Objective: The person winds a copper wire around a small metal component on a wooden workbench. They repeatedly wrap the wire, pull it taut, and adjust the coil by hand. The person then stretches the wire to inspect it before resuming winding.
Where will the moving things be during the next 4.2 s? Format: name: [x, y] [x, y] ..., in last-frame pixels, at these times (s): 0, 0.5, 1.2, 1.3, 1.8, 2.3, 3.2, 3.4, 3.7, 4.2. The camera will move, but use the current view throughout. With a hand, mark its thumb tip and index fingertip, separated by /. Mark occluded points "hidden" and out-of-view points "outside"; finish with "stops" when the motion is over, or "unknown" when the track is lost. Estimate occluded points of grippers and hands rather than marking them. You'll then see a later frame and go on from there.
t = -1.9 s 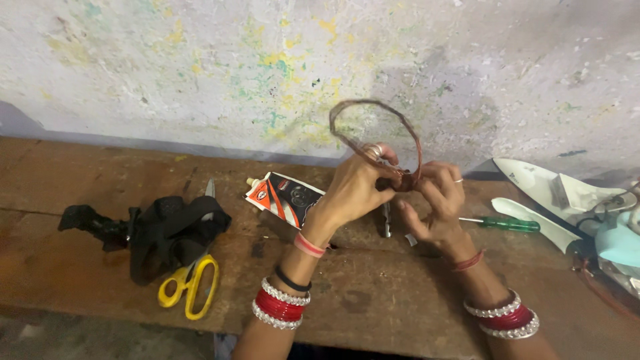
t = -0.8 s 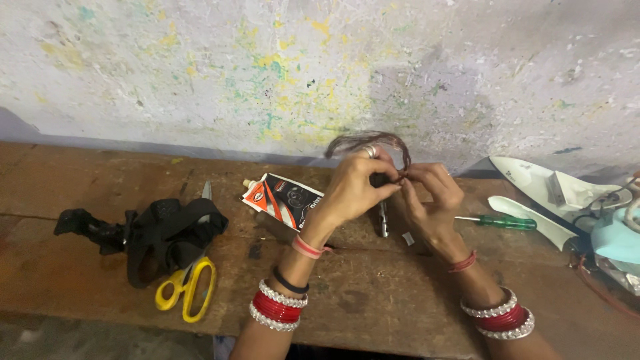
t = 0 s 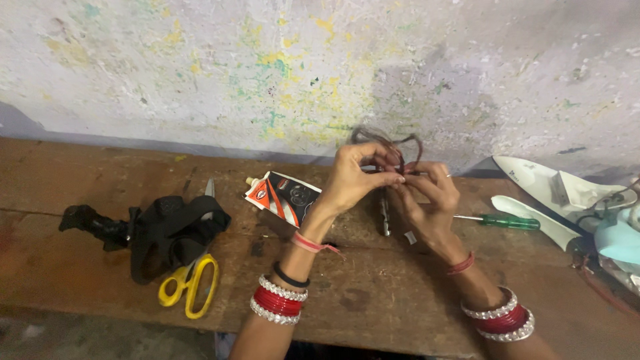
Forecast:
copper wire loop: [388, 148] [407, 151] [412, 145] [410, 141] [409, 139] [421, 135] [371, 135] [364, 142] [351, 173] [408, 274]
left hand: [401, 179]/[398, 164] [388, 182]/[390, 176] [389, 181]/[390, 171] [388, 177]/[391, 168] [388, 163]/[393, 156] [398, 171]/[401, 157] [305, 136]/[333, 113] [284, 118]/[299, 140] [281, 170]/[291, 164] outside
right hand: [398, 184]/[403, 175] [407, 185]/[415, 181] [418, 170]/[426, 169] [419, 169]/[427, 167] [424, 166]/[430, 165] [430, 168]/[437, 165] [437, 163]/[440, 160] [445, 159]/[447, 156] [436, 161]/[440, 159] [418, 166]/[424, 165]

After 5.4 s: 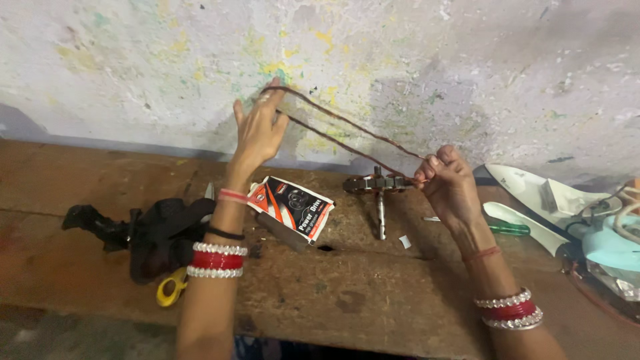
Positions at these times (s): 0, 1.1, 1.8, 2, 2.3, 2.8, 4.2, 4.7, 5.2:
copper wire loop: [345, 134] [397, 155] [375, 142] [371, 154] [385, 173] [367, 163] [353, 137] [347, 152] [351, 123]
left hand: [284, 116]/[282, 92] [397, 168]/[401, 162] [370, 152]/[371, 147] [370, 152]/[371, 150] [383, 172]/[384, 165] [348, 172]/[349, 163] [287, 100]/[288, 94] [284, 133]/[291, 116] [255, 85]/[285, 73]
right hand: [434, 159]/[445, 161] [440, 155]/[437, 144] [404, 177]/[409, 157] [401, 175]/[405, 157] [385, 188]/[400, 159] [415, 167]/[412, 165] [452, 155]/[447, 160] [453, 157]/[446, 160] [459, 153]/[450, 157]

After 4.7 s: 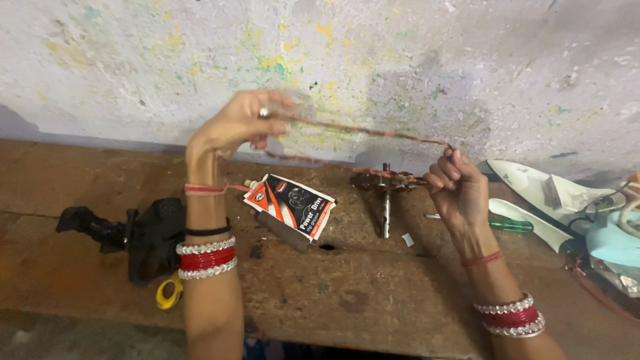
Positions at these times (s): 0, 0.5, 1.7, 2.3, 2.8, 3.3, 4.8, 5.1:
copper wire loop: [350, 147] [355, 117] [358, 136] [355, 177] [357, 191] [349, 146] [390, 165] [356, 149]
left hand: [285, 127]/[291, 109] [254, 77]/[286, 64] [282, 91]/[274, 88] [363, 127]/[368, 100] [397, 158]/[392, 163] [273, 111]/[270, 125] [379, 181]/[361, 183] [304, 149]/[296, 159]
right hand: [459, 152]/[451, 155] [466, 148]/[456, 151] [477, 144]/[469, 155] [442, 158]/[431, 177] [439, 164]/[428, 178] [464, 151]/[452, 167] [465, 148]/[455, 166] [470, 147]/[462, 158]

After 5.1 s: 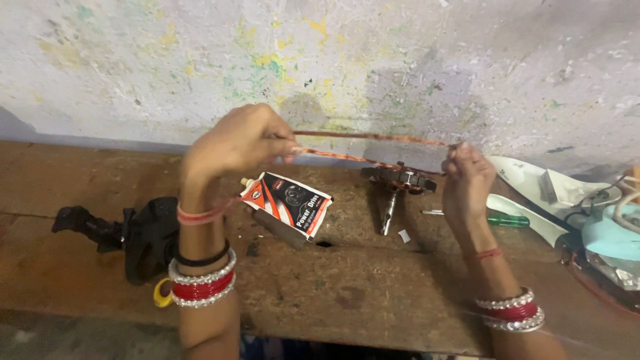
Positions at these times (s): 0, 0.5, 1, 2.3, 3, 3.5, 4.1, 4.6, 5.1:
copper wire loop: [350, 147] [330, 158] [299, 170] [299, 175] [300, 173] [304, 180] [303, 179] [314, 182] [314, 179]
left hand: [297, 147]/[289, 158] [269, 142]/[269, 135] [397, 186]/[404, 141] [355, 174]/[359, 172] [361, 191]/[358, 189] [361, 182]/[359, 181] [360, 187]/[359, 184] [361, 180]/[359, 185] [366, 175]/[370, 180]
right hand: [464, 143]/[456, 155] [422, 163]/[415, 174] [402, 172]/[402, 185] [417, 207]/[409, 198] [428, 201]/[421, 193] [384, 203]/[382, 196] [406, 188]/[405, 184] [411, 183]/[408, 180] [414, 174]/[408, 173]

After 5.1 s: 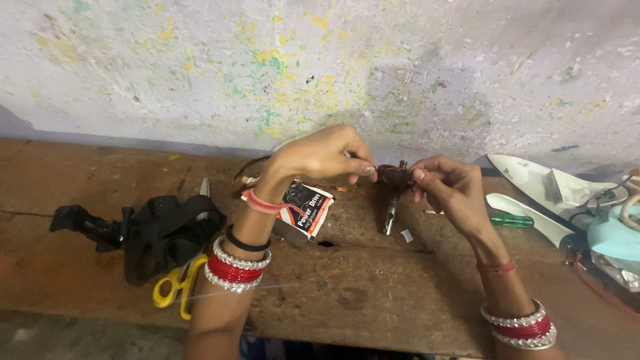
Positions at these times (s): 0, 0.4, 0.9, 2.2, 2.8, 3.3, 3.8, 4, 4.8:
copper wire loop: [315, 177] [321, 177] [292, 157] [290, 177] [297, 178] [305, 170] [307, 173] [307, 172] [344, 178]
left hand: [369, 173]/[372, 179] [358, 184]/[361, 189] [370, 204]/[371, 206] [373, 181]/[376, 178] [369, 184]/[369, 181] [373, 158]/[375, 161] [372, 158]/[371, 163] [370, 159]/[370, 165] [376, 170]/[372, 180]
right hand: [417, 172]/[411, 172] [451, 156]/[440, 162] [420, 200]/[424, 205] [404, 193]/[395, 195] [441, 187]/[430, 183] [432, 178]/[425, 128] [476, 156]/[480, 110] [405, 177]/[430, 134] [456, 152]/[451, 145]

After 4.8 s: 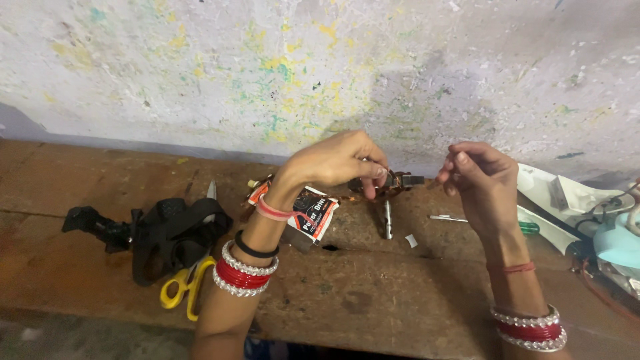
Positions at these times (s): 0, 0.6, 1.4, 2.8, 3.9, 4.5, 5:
copper wire loop: [350, 182] [372, 175] [383, 176] [400, 177] [408, 109] [407, 113] [383, 110]
left hand: [381, 175]/[377, 184] [398, 158]/[398, 167] [405, 153]/[405, 161] [391, 174]/[397, 164] [302, 63]/[303, 71] [296, 60]/[304, 71] [278, 58]/[284, 62]
right hand: [461, 157]/[455, 151] [455, 163]/[439, 157] [486, 143]/[439, 171] [467, 149]/[456, 152] [530, 138]/[522, 142] [526, 139]/[517, 145] [495, 142]/[487, 150]

